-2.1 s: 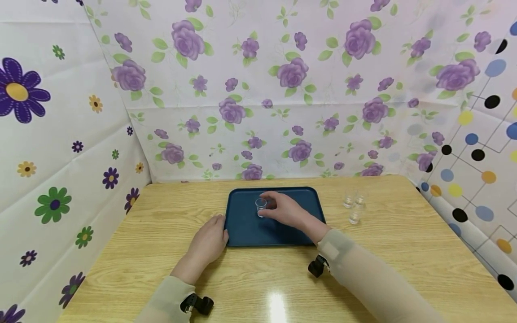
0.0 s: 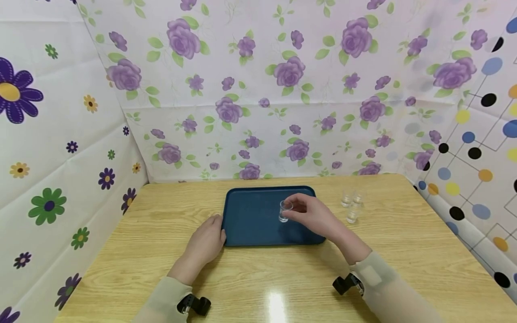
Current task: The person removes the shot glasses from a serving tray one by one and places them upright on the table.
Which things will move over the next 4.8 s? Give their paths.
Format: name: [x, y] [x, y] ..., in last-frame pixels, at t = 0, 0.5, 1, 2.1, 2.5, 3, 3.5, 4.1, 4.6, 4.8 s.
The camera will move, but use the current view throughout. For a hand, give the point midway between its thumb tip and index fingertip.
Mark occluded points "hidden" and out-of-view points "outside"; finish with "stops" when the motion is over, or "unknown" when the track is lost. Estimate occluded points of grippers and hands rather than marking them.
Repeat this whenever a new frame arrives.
clear shot glass: [284, 212] [305, 210] [323, 208] [366, 200] [376, 202] [373, 210] [367, 211] stops
right hand: [279, 208] [299, 206] [317, 203] [360, 194] [369, 196] [365, 202] [360, 205] [359, 205] [359, 204] [360, 201]

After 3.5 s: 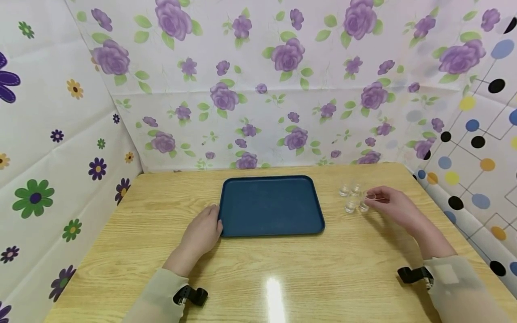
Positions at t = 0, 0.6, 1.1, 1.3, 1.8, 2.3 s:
right hand: [359, 196] [358, 196] [358, 195] [359, 192] [349, 182] [318, 187]

